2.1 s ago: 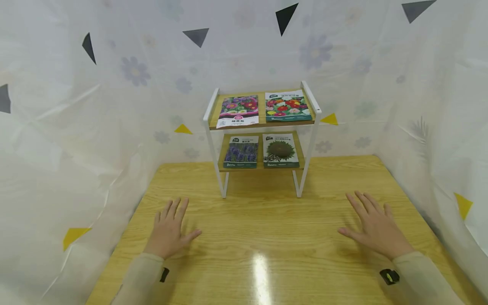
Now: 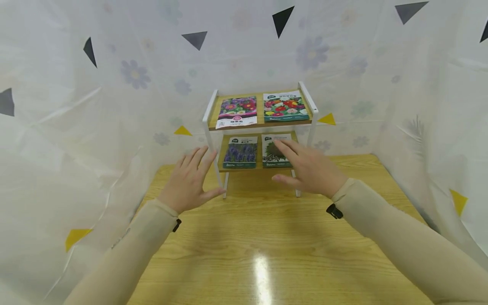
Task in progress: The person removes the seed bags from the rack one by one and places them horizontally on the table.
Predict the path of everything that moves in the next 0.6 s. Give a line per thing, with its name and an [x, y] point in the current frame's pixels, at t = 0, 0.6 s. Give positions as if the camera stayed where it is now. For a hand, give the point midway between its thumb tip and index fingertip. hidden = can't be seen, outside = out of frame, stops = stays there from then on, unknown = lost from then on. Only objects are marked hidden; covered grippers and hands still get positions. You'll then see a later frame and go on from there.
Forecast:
left hand: [223, 171] [232, 146]
right hand: [276, 161] [255, 136]

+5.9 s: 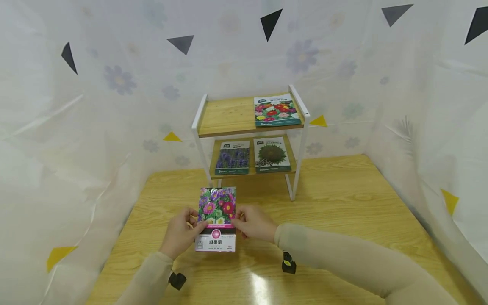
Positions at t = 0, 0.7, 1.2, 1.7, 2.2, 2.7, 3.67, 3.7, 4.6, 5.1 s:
pink and white aster seed bag: [217, 219] [212, 226] [209, 232] [203, 236] [202, 239] [203, 239] [202, 239] stops
left hand: [205, 219] [202, 228] [199, 234] [193, 237] [193, 240] [193, 241] [190, 242] [190, 241] [200, 222] [208, 213]
right hand: [235, 224] [231, 228] [227, 232] [222, 235] [221, 237] [221, 239] [221, 238] [221, 238] [239, 220] [259, 203]

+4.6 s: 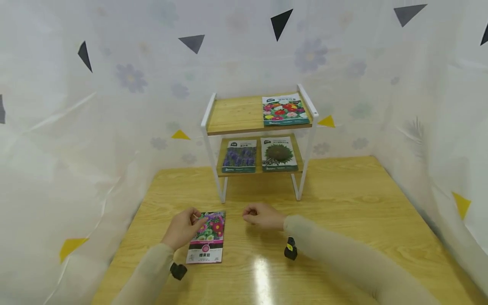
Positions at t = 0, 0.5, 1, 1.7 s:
left hand: [206, 219] [215, 210] [220, 191] [253, 137]
right hand: [245, 218] [266, 202] [283, 181] [294, 130]

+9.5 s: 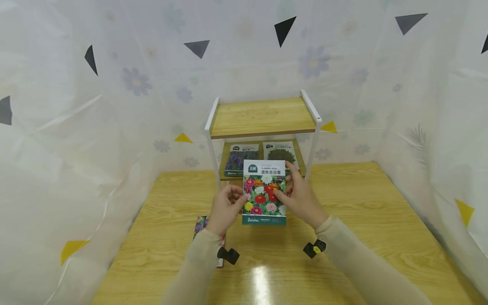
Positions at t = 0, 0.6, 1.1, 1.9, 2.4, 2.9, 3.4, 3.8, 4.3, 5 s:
green and white zinnia seed bag: [265, 192] [265, 211] [263, 220] [256, 235] [250, 240] stops
left hand: [248, 194] [249, 207] [247, 215] [242, 231] [236, 238] [236, 240] [236, 239] [235, 239] [235, 239] [235, 232]
right hand: [282, 176] [282, 191] [280, 199] [269, 215] [262, 221] stops

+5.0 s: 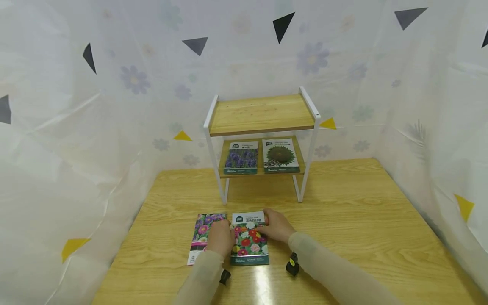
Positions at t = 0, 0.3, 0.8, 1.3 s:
left hand: [235, 229] [235, 212] [241, 180] [243, 159]
right hand: [261, 220] [259, 208] [255, 181] [255, 165]

